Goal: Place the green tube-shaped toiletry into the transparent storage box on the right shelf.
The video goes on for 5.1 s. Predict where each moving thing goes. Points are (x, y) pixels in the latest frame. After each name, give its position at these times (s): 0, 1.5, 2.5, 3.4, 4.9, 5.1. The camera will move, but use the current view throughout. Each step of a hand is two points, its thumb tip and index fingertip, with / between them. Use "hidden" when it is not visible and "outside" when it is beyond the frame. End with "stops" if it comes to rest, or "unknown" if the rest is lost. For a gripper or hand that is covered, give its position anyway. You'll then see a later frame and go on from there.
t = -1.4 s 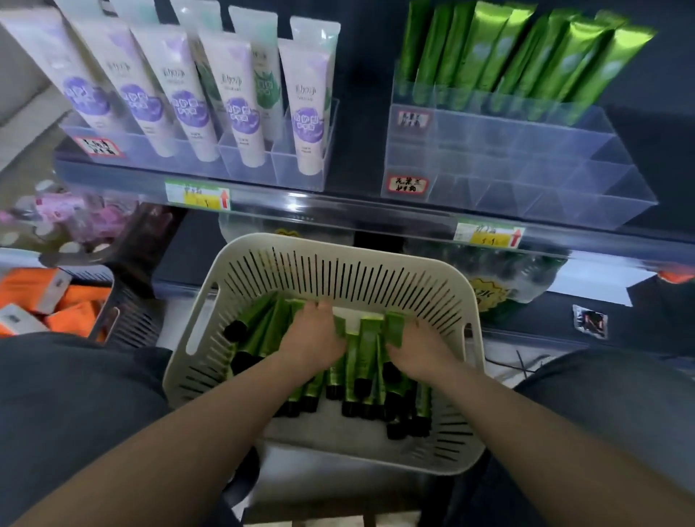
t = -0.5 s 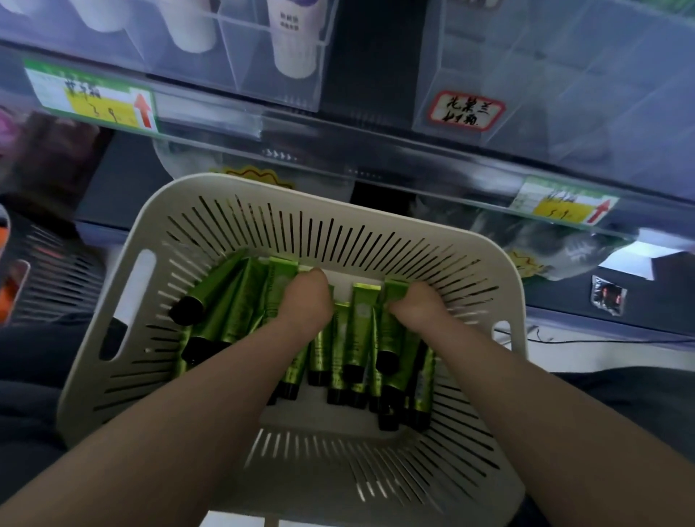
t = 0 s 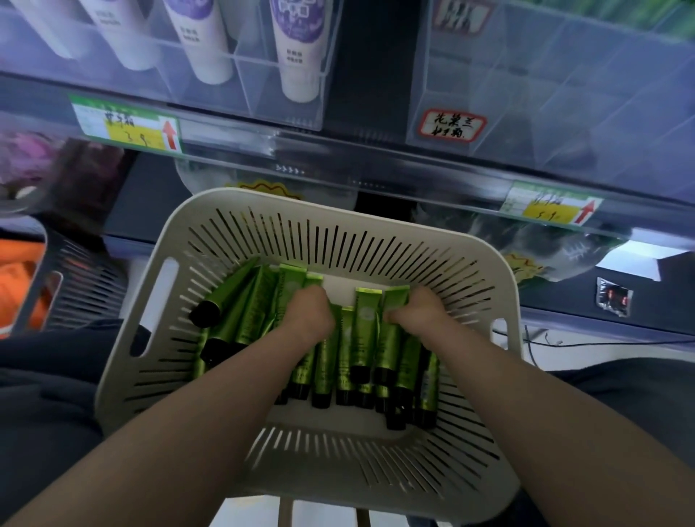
green tube with black cap: (325, 359) (380, 301) outside outside outside outside
green tube with black cap: (389, 337) (477, 297) outside outside outside outside
left hand: (322, 317)/(323, 311) (379, 235)/(398, 209) outside outside outside outside
right hand: (385, 317)/(391, 301) (477, 268)/(477, 242) outside outside outside outside

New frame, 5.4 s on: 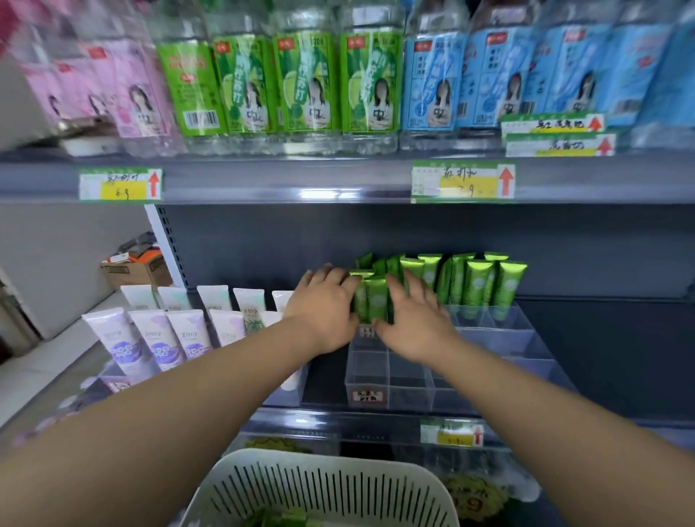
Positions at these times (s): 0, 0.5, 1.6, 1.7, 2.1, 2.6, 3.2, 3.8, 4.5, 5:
left hand: (356, 309)/(359, 271) (342, 362)/(335, 298) outside/(314, 489) outside/(314, 502) outside outside outside outside outside (340, 493)/(322, 513)
right hand: (373, 315)/(388, 268) (356, 359)/(371, 297) outside/(359, 494) outside/(364, 513) outside outside outside outside outside (379, 508)/(378, 493)

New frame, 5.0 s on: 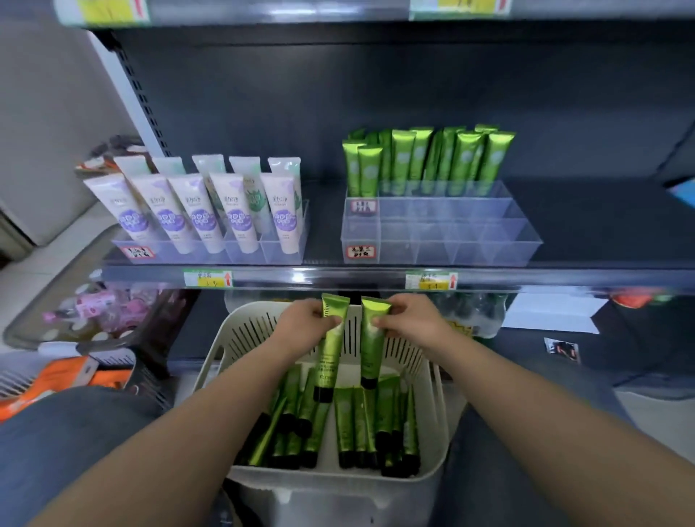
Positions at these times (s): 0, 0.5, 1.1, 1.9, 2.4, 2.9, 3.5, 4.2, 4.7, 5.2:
green tube with black cap: (330, 346) (371, 277) (393, 206) (395, 153) (393, 133) (392, 147) (390, 167) (387, 176) (389, 172) (389, 167)
green tube with black cap: (372, 342) (410, 285) (430, 216) (419, 164) (416, 141) (408, 157) (404, 174) stops
left hand: (340, 316)/(326, 328) (379, 245)/(362, 253) (396, 167)/(383, 180) (393, 123)/(389, 127) (390, 109)/(384, 114) (395, 127)/(395, 124) (389, 140)/(392, 128) (382, 147)/(386, 146) (384, 139)/(395, 127) (379, 170)/(387, 137)
right hand: (371, 323)/(371, 313) (410, 258)/(425, 260) (431, 186)/(447, 187) (423, 135)/(434, 136) (420, 119)/(434, 115) (410, 139)/(422, 133) (407, 155)/(413, 144) (405, 159)/(411, 151) (410, 146)/(416, 133) (396, 164)/(406, 132)

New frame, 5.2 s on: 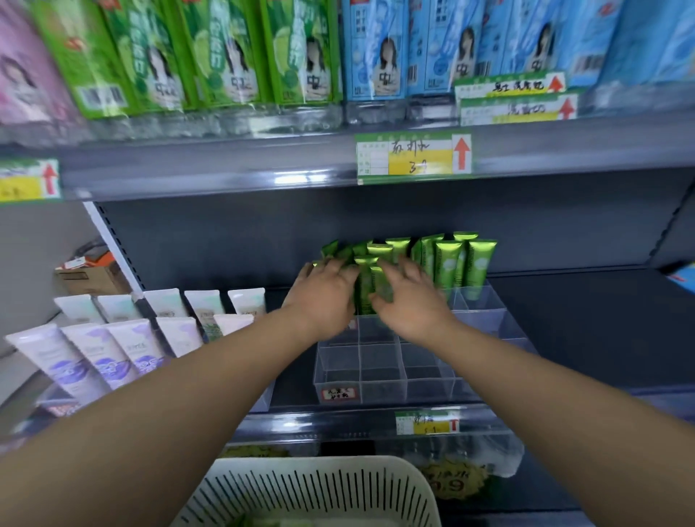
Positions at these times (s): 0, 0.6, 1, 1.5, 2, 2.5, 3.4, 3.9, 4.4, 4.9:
left hand: (351, 300)/(359, 261) (324, 368)/(322, 308) (303, 454)/(294, 380) outside/(274, 476) outside outside outside outside outside outside
right hand: (370, 292)/(378, 254) (336, 358)/(346, 302) (325, 455)/(336, 380) outside/(326, 471) outside outside/(356, 526) outside outside outside outside

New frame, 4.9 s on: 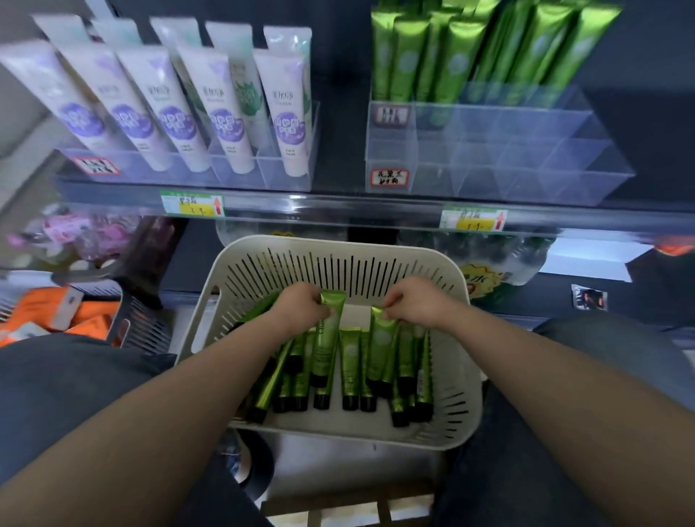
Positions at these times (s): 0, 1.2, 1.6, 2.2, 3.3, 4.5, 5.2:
green tube with black cap: (326, 337) (450, 191) (482, 122) (507, 27) (477, 64) (473, 70) (473, 70)
green tube with black cap: (380, 348) (515, 200) (550, 134) (555, 49) (508, 58) (498, 77) (498, 77)
left hand: (334, 310)/(324, 317) (468, 129)/(465, 112) (507, 45)/(505, 23) outside (492, 15)/(494, 7) (490, 23)/outside (467, 65)/outside
right hand: (381, 315)/(377, 308) (526, 136)/(528, 133) (567, 60)/(566, 53) outside (528, 5)/outside (513, 28)/outside (463, 64)/outside

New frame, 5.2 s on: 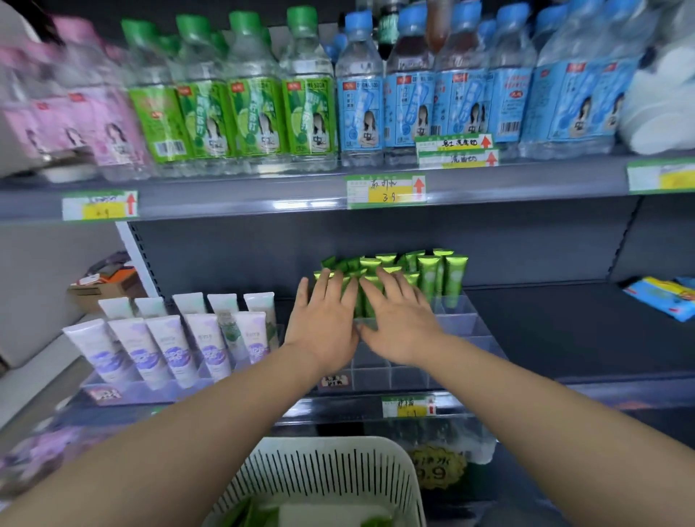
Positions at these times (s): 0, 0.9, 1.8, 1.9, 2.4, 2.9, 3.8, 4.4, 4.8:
green tube with black cap: hidden outside outside outside outside outside outside outside (326, 488)
green tube with black cap: hidden outside outside outside outside outside outside outside (363, 492)
left hand: (359, 319)/(354, 272) (301, 478)/(290, 411) outside/(286, 513) outside/(284, 515) outside outside outside (296, 505)/(300, 491) (331, 444)/(328, 426)
right hand: (356, 320)/(361, 272) (312, 481)/(315, 412) outside/(329, 510) outside/(332, 515) outside/(322, 522) outside outside (333, 509)/(345, 503) (368, 454)/(376, 449)

